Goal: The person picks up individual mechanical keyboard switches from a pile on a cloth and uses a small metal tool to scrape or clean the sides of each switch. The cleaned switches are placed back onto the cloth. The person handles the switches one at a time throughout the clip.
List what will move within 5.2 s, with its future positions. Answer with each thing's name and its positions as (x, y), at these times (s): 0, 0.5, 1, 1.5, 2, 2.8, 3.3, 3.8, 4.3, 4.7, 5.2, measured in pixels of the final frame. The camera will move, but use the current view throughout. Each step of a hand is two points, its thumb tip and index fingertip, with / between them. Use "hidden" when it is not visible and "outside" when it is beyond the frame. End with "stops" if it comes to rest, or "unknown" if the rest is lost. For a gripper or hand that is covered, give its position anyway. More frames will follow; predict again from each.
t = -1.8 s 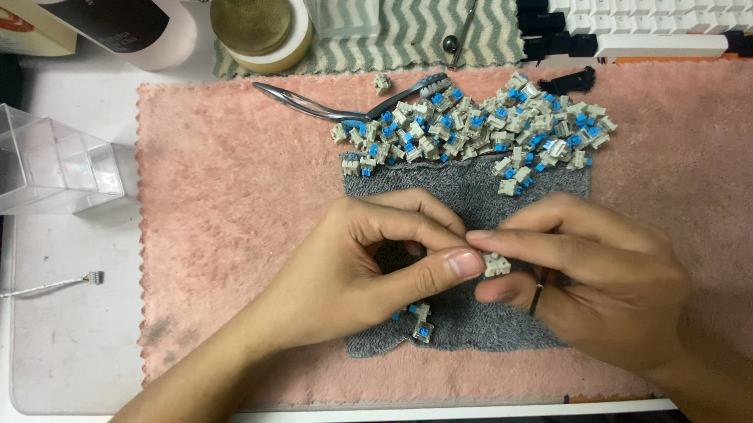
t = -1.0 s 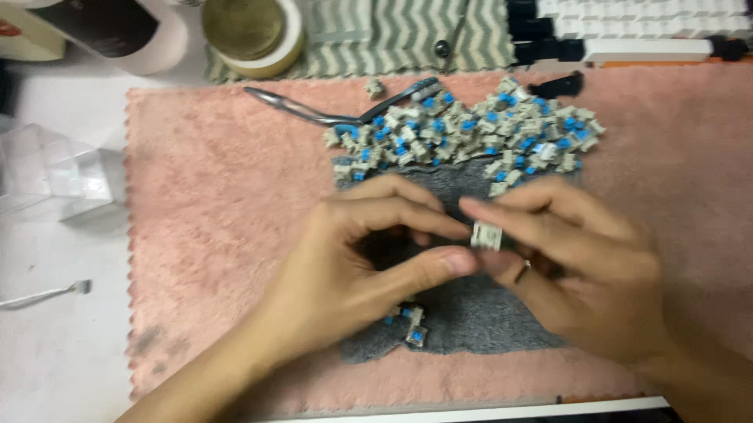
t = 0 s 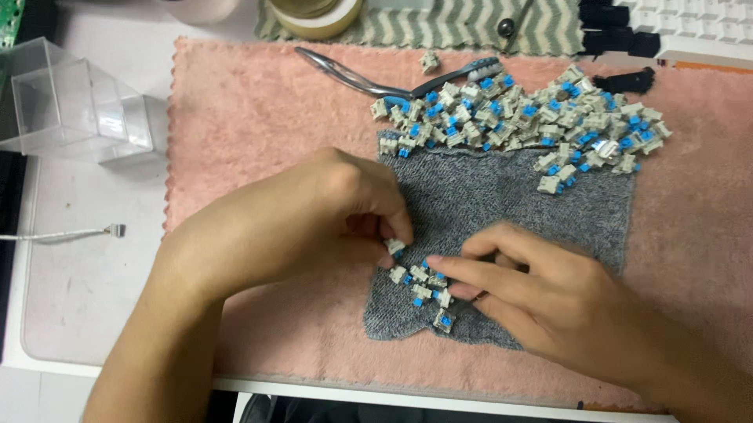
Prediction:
gray keyboard switch with blue stem: (395, 248) (450, 225) (478, 178) (508, 205) (511, 208) (515, 216) (515, 207) hidden hidden hidden hidden
gray keyboard switch with blue stem: (437, 281) (436, 283) (489, 254) (544, 223) (551, 224) (560, 230) (562, 217) (642, 138) hidden hidden hidden
gray keyboard switch with blue stem: (400, 275) (400, 275) (400, 275) (400, 275) (400, 275) (400, 275) (400, 275) (400, 275) (400, 275) (423, 230) (515, 229)
gray keyboard switch with blue stem: (442, 298) (442, 298) (442, 298) (442, 298) (442, 298) (442, 298) (442, 298) (442, 298) (442, 298) (442, 298) (557, 233)
small thin metal tool: hidden hidden hidden (632, 216) (655, 215) (657, 208) (659, 204) (710, 166) outside (705, 175) (636, 232)
left hand: (364, 250)/(400, 258) (438, 236)/(478, 204) (455, 172)/(485, 176) (492, 214)/(495, 194) (492, 228)/(514, 196) (498, 234)/(515, 206) (503, 235)/(506, 198) (483, 190)/(487, 158) (365, 282)/(402, 255) (422, 264)/(422, 236) (500, 234)/(533, 216)
right hand: (467, 288)/(435, 262) (467, 298)/(438, 283) (513, 284)/(466, 280) (545, 248)/(548, 202) (550, 249)/(563, 206) (548, 257)/(582, 219) (555, 238)/(577, 210) (642, 156)/(679, 111) (652, 130)/(676, 81) (456, 324)/(446, 280) (553, 250)/(556, 209)

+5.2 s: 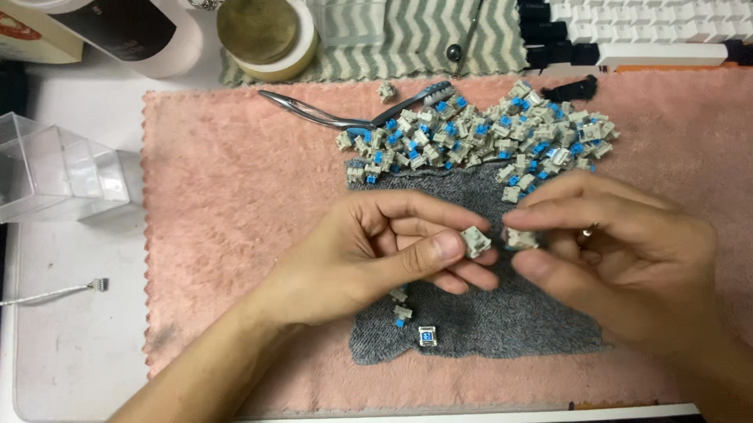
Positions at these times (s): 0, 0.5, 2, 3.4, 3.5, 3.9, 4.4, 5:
gray keyboard switch with blue stem: (474, 242) (480, 249) (467, 225) (439, 231) (435, 229) stops
gray keyboard switch with blue stem: (520, 240) (508, 247) (496, 241) (460, 211) stops
small thin metal tool: (587, 233) (597, 223) (575, 233) (486, 228) (484, 227) stops
left hand: (458, 250)/(490, 229) (471, 272)/(473, 248) (468, 245)/(463, 228) (461, 245)/(430, 224) (460, 241)/(430, 215) (462, 239)/(443, 211) (463, 240)/(441, 217) (461, 240)/(439, 216)
right hand: (517, 256)/(513, 218) (515, 268)/(513, 226) (517, 246)/(492, 218) (501, 252)/(489, 213) (498, 252)/(488, 214) (506, 247)/(494, 213) (502, 245)/(493, 212) (499, 245)/(493, 211)

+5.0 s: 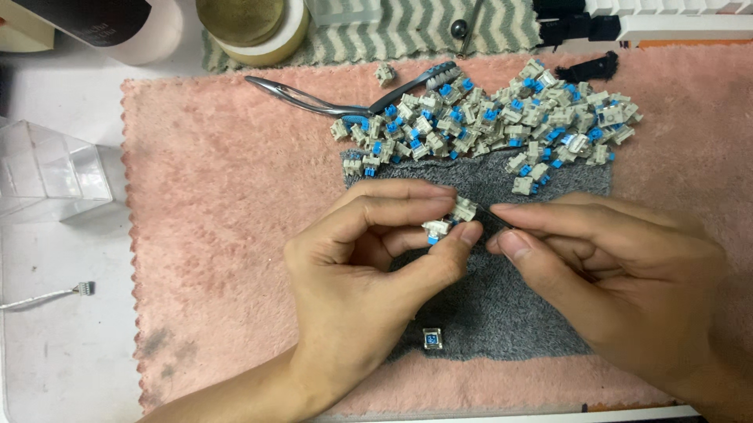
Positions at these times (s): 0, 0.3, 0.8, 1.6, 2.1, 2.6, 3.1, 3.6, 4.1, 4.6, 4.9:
gray keyboard switch with blue stem: (435, 230) (437, 231) (445, 239) (444, 234) (442, 237) (445, 242) (448, 246) (447, 245) (355, 140) hidden hidden
gray keyboard switch with blue stem: (464, 209) (465, 212) (473, 217) (471, 213) (469, 216) (471, 220) (472, 224) (470, 224) (384, 134) hidden hidden
small thin metal tool: (492, 219) (491, 221) (496, 227) (498, 227) (495, 227) (495, 230) (496, 234) (497, 233) (547, 218) (546, 234) (546, 245)
left hand: (469, 239)/(445, 214) (470, 239)/(448, 215) (476, 247)/(456, 220) (474, 242)/(453, 215) (472, 246)/(452, 216) (476, 248)/(456, 221) (476, 251)/(459, 229) (477, 249)/(460, 226) (387, 151)/(381, 99) (378, 269)/(381, 285) (360, 321)/(410, 305)
right hand: (510, 243)/(503, 206) (513, 242)/(500, 211) (517, 245)/(501, 216) (519, 252)/(506, 222) (519, 251)/(499, 222) (522, 253)/(495, 220) (518, 256)/(492, 228) (522, 254)/(495, 224) (529, 211)/(517, 192) (484, 263)/(469, 249) (436, 367)/(414, 330)

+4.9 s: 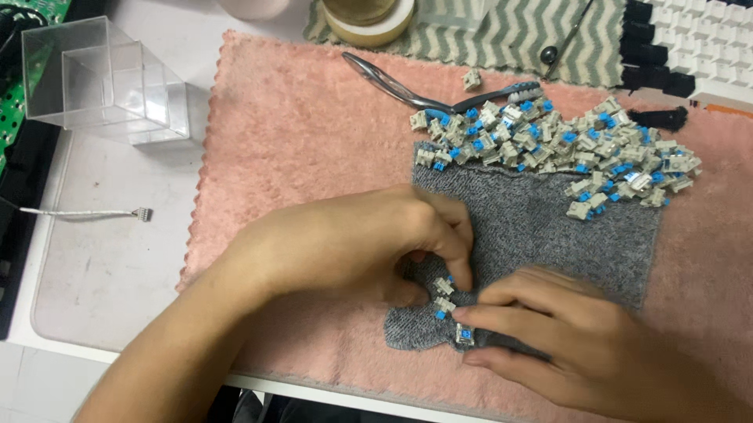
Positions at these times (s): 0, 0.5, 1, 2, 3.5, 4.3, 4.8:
gray keyboard switch with blue stem: (445, 286) (526, 234) (562, 257) (556, 253) hidden hidden hidden
gray keyboard switch with blue stem: (465, 335) (545, 282) (581, 273) (593, 249) (537, 262) (568, 245) (567, 247)
gray keyboard switch with blue stem: (444, 308) (444, 308) (444, 308) (444, 308) (443, 184) (490, 258) (491, 261)
small thin metal tool: (599, 269) (598, 285) (631, 283) (635, 222) hidden (653, 272) (643, 270)
left hand: (407, 303)/(464, 296) (519, 251)/(540, 222) (555, 252)/(585, 237) (551, 259)/(579, 233) (506, 154)/(513, 192) (584, 268)/(580, 230) (581, 276)/(564, 242)
right hand: (470, 362)/(459, 321) (557, 291)/(561, 271) (612, 275)/(596, 257) (623, 233)/(593, 240) (550, 262)/(546, 262) (603, 252)/(573, 246) (581, 253)/(554, 261)

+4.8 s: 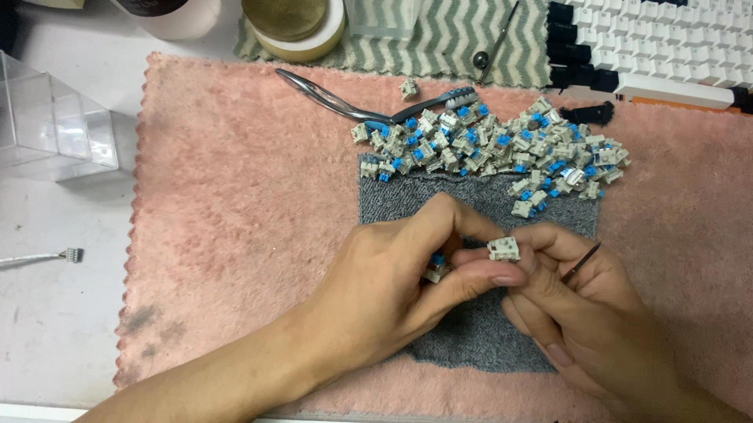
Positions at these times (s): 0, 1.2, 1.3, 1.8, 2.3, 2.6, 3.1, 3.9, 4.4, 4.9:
small thin metal tool: (580, 262) hidden hidden outside stops
pile of gray and blue keyboard switches: (494, 147) (494, 147) (494, 147) (487, 145) (487, 182) (475, 165) (461, 159) (471, 189) (469, 227) (458, 216)
left hand: (505, 282)/(492, 248) (453, 215)/(432, 122) (450, 222)/(428, 139) (424, 188)/(449, 140) (430, 238)/(427, 240) (395, 162)/(391, 141) (397, 144)/(407, 136) (433, 226)/(449, 204) (407, 204)/(405, 205) (353, 184)/(360, 176)
right hand: (518, 254)/(494, 263) (573, 250)/(607, 128) (538, 250)/(571, 119) (541, 206)/(554, 155) (566, 212)/(557, 164) (510, 208)/(494, 107) (444, 184)/(483, 111) (475, 213)/(463, 189) (503, 261)/(489, 239) (385, 195)/(391, 122)

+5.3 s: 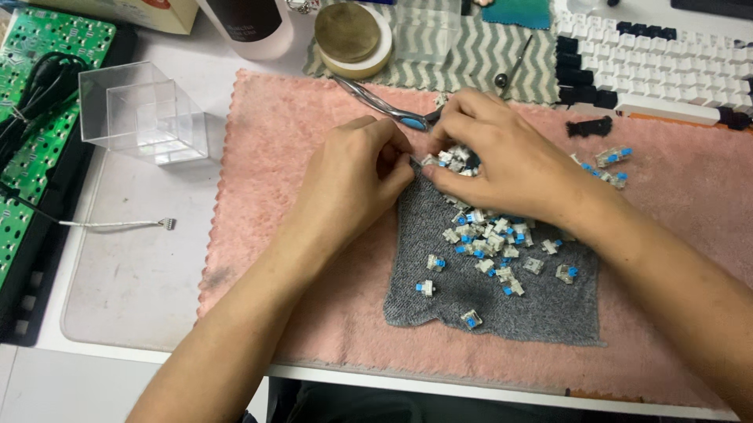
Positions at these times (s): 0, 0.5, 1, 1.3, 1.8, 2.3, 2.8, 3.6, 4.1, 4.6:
pile of gray and blue keyboard switches: (482, 214) (491, 237) stops
left hand: (401, 166)/(400, 160) (401, 165)/(402, 156) (430, 151)/(448, 132) (434, 187)/(465, 170) (472, 197)/(478, 183) (449, 190)/(463, 181) (481, 195)/(488, 182) (488, 200)/(496, 176) (525, 245)/(552, 200) (495, 368)/(564, 224)
right hand: (431, 170)/(428, 154) (466, 246)/(454, 227) (464, 139)/(465, 116) (455, 109)/(440, 82) (435, 85)/(423, 67) (468, 178)/(478, 181) (536, 188)/(525, 173) (541, 202)/(552, 208) (612, 170)/(606, 139) (630, 191)/(621, 154)

